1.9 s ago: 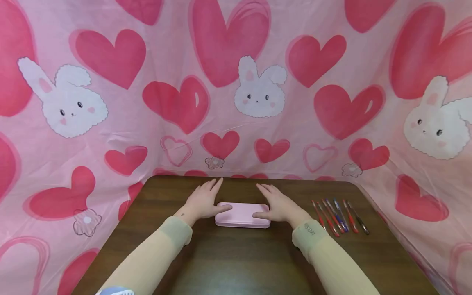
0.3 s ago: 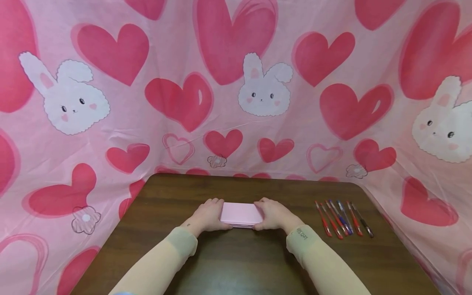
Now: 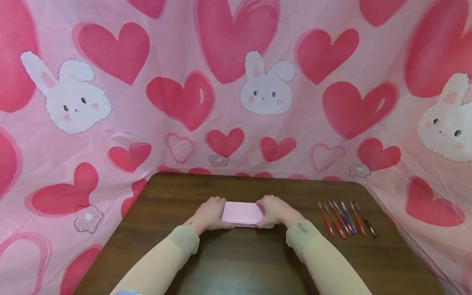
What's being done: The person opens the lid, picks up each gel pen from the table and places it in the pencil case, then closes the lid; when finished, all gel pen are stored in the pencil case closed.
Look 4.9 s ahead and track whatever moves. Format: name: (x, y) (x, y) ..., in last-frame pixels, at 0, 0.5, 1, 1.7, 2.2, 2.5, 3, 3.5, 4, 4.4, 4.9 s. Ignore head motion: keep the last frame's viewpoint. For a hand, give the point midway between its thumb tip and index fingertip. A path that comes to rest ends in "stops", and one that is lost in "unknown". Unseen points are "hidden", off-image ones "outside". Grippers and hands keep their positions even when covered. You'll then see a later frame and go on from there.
pink pencil case: (243, 214) (243, 214) (244, 213) (246, 215) (247, 211) (247, 208) stops
right hand: (256, 218) (256, 219) (256, 217) (257, 210) (262, 196) (262, 189) (263, 184) (263, 183) (272, 181) (291, 178) (306, 186)

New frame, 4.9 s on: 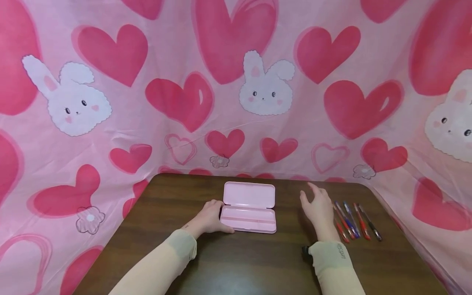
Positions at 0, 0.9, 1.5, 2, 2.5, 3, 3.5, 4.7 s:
black gel pen: (370, 222) (370, 222) (370, 222) (371, 220) (370, 220) (364, 212) (326, 195) (262, 195)
right hand: (307, 187) (353, 200) (373, 215) (378, 226) (375, 232) (369, 220) (332, 200) (270, 201)

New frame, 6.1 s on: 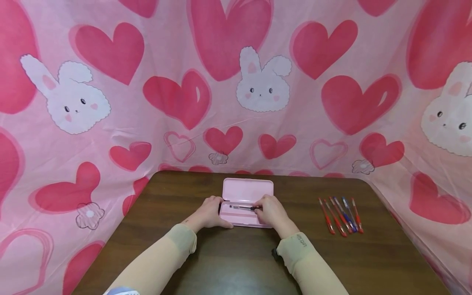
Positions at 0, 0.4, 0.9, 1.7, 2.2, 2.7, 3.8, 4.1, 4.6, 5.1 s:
right hand: (253, 211) (254, 212) (255, 207) (266, 195) (280, 191) (287, 189) (311, 188) (318, 188) (334, 190) (351, 196)

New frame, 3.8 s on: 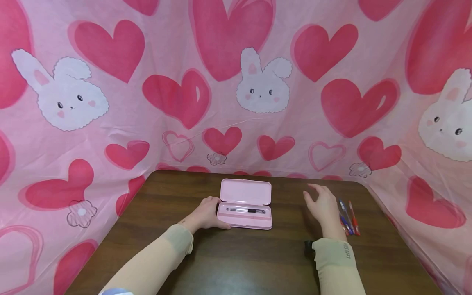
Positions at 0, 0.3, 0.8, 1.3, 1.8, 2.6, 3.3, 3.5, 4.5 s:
red gel pen: (354, 218) (354, 218) (354, 218) (354, 218) (354, 218) (355, 217) (354, 215) (348, 208) (319, 196)
right hand: (309, 189) (316, 190) (332, 193) (349, 199) (365, 212) (361, 223) (360, 224) (355, 216) (325, 202)

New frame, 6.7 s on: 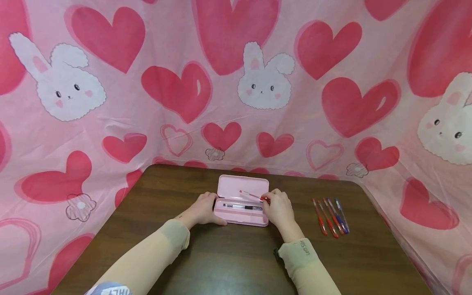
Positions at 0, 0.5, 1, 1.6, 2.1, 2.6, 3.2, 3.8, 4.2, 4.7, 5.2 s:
red gel pen: (257, 197) (251, 200) (248, 203) stops
right hand: (263, 202) (258, 205) (254, 209) (251, 209) (250, 209) (251, 209) (278, 202) (303, 199) (322, 204) (337, 208) (349, 216)

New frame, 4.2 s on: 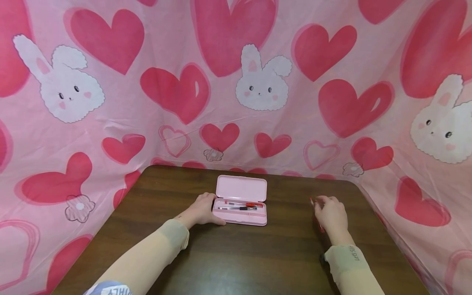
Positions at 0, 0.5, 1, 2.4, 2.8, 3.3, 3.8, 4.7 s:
blue gel pen: (339, 213) (339, 213) (339, 213) (335, 210) (325, 200) (293, 188) (276, 190) (261, 191)
right hand: (319, 203) (334, 207) (346, 214) (345, 221) (336, 209) (303, 195) (287, 197) (271, 197)

